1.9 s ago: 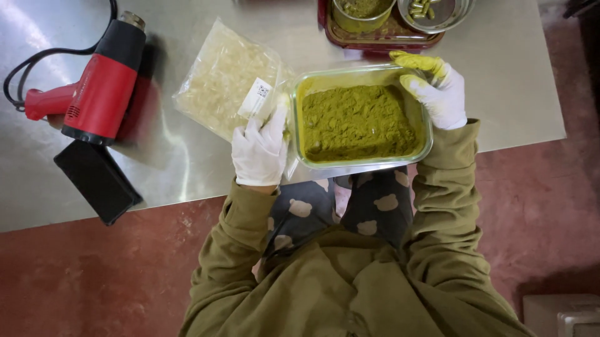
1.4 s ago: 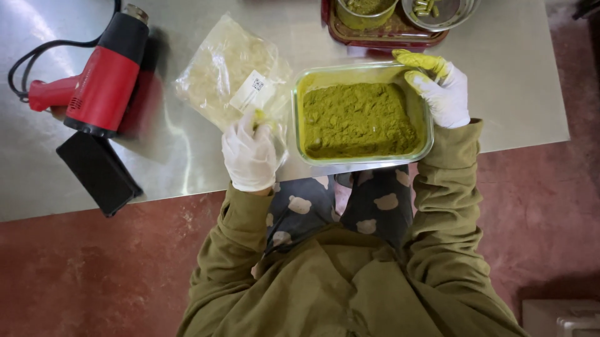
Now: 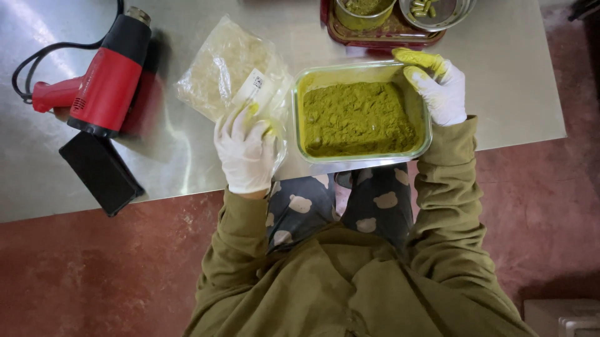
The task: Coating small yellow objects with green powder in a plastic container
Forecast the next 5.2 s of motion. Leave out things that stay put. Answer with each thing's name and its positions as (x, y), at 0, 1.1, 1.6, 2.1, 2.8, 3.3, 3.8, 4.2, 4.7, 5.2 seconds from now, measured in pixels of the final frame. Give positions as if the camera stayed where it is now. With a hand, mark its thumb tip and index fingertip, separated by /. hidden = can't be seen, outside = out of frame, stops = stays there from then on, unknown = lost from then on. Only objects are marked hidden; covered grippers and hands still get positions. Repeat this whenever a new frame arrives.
glass container of green powder: (362, 113) (361, 110) (361, 110) (351, 109) stops
left hand: (267, 126)/(265, 126) (355, 102)/(354, 93) (355, 99)/(354, 92) (322, 125)/(321, 126) (344, 132)/(352, 139) (354, 96)/(347, 94) (347, 108)/(359, 118) (336, 115)/(344, 120) (352, 121)/(358, 127) (331, 103)/(332, 104)
right hand: (408, 70)/(405, 55) (356, 98)/(368, 102) (365, 82)/(368, 83) (399, 70)/(391, 55) (397, 71)/(396, 51) (393, 65)/(393, 47) (396, 66)/(399, 45) (401, 61)/(398, 46) (395, 63)/(394, 48) (398, 67)/(394, 50)

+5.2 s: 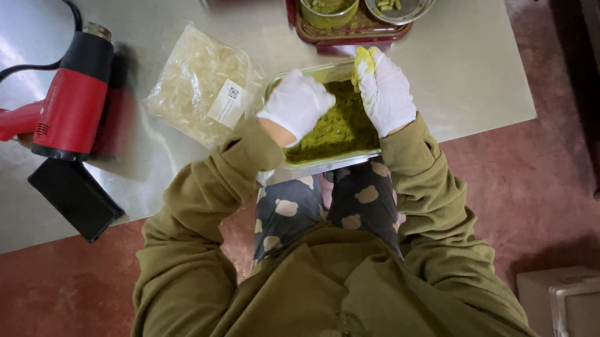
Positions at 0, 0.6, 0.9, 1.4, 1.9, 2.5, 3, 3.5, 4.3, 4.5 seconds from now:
small capsule: hidden hidden (336, 100) (342, 88) (341, 88) (340, 89) (339, 90) (340, 90) (343, 95) (346, 97)
left hand: (309, 108)/(310, 109) (314, 102)/(320, 106) (333, 102)/(336, 92) (338, 100)/(333, 85) (337, 99)/(333, 86) (335, 98)/(332, 86) (333, 96)/(330, 85) (333, 96)/(331, 83) (332, 100)/(334, 87) (345, 106)/(338, 94)
right hand: (372, 67)/(366, 50) (362, 64)/(355, 60) (363, 63)/(359, 81) (357, 76)/(339, 84) (353, 79)/(338, 79) (349, 83)/(332, 76) (347, 86)/(340, 89) (347, 83)/(337, 81) (350, 91)/(341, 84) (349, 88)/(348, 97)

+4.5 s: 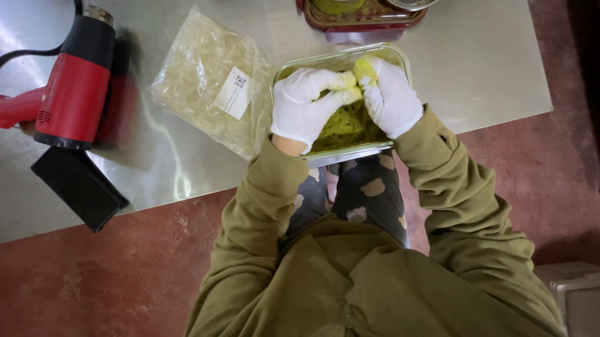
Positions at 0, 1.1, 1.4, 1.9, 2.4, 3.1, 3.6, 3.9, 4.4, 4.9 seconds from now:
small capsule: (358, 83) (351, 68) hidden hidden hidden hidden hidden hidden hidden hidden
left hand: (357, 94)/(350, 80) (347, 74)/(347, 61) (348, 77)/(347, 52) (349, 76)/(345, 53) (340, 78)/(348, 58) (349, 79)/(350, 46) (345, 74)/(356, 56) (348, 91)/(361, 66) (347, 90)/(353, 63) (355, 86)/(348, 57)
right hand: (362, 74)/(360, 84) (358, 59)/(358, 93) (360, 61)/(346, 74) (358, 74)/(342, 61) (355, 83)/(340, 74) (352, 74)/(349, 60) (352, 85)/(347, 70) (346, 91)/(347, 76) (345, 86)/(341, 70) (351, 79)/(344, 66)

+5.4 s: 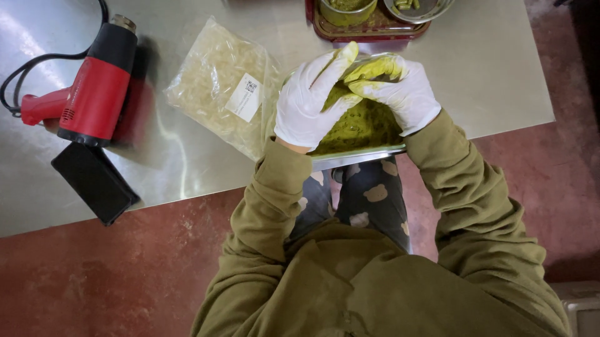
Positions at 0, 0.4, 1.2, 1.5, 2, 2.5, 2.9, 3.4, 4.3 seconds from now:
left hand: (355, 90)/(348, 52) (333, 92)/(314, 59) (324, 105)/(322, 85) (264, 98)/(252, 79) (271, 141)/(264, 132) (272, 138)/(270, 112) (271, 120)/(269, 118) (275, 117)/(266, 116) (275, 118)/(272, 114)
right hand: (355, 92)/(352, 74) (346, 86)/(357, 73) (370, 55)/(371, 44) outside (343, 66)/(357, 40) (328, 96)/(333, 60) (326, 99)/(332, 60) (325, 100)/(331, 60) (325, 93)/(325, 69)

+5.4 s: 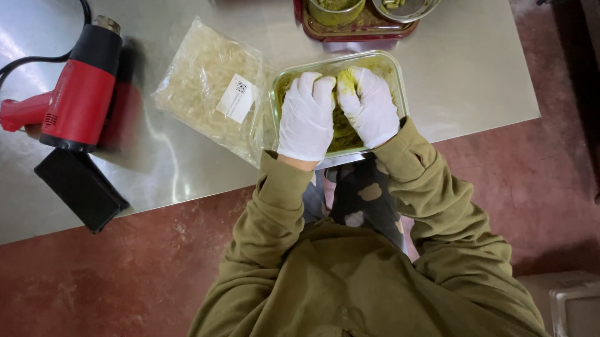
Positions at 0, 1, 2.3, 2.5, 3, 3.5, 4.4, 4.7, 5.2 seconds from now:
left hand: (330, 92)/(331, 81) (311, 114)/(315, 115) (327, 102)/(337, 104) (347, 102)/(344, 103) (348, 119)/(356, 116) (338, 137)/(341, 134) (323, 137)/(327, 137) (307, 137)/(307, 136) (300, 114)/(300, 112)
right hand: (340, 79)/(342, 92) (375, 57)/(373, 77) (379, 54)/(375, 75) (381, 55)/(377, 73) (383, 54)/(378, 70) (380, 54)/(375, 75) (377, 55)/(373, 75) (376, 58)/(370, 76) (369, 59)/(364, 77)

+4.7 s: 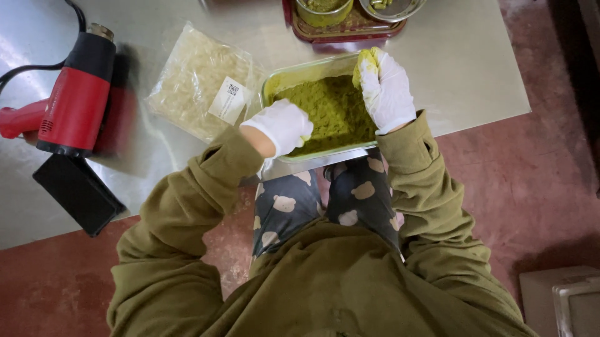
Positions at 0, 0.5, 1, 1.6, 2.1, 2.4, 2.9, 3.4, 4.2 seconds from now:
left hand: (301, 138)/(301, 137) (294, 115)/(293, 113) (307, 88)/(320, 86) (340, 122)/(343, 127) (323, 102)/(322, 86) (317, 100)/(316, 86) (347, 113)/(354, 112) (349, 126)/(360, 130) (330, 90)/(330, 79)
right hand: (364, 59)/(360, 77) (357, 61)/(353, 78) (361, 59)/(356, 75) (365, 56)/(359, 75) (367, 59)/(362, 76) (354, 74)/(348, 89) (395, 48)/(380, 65) (402, 49)/(384, 68) (369, 57)/(360, 79)

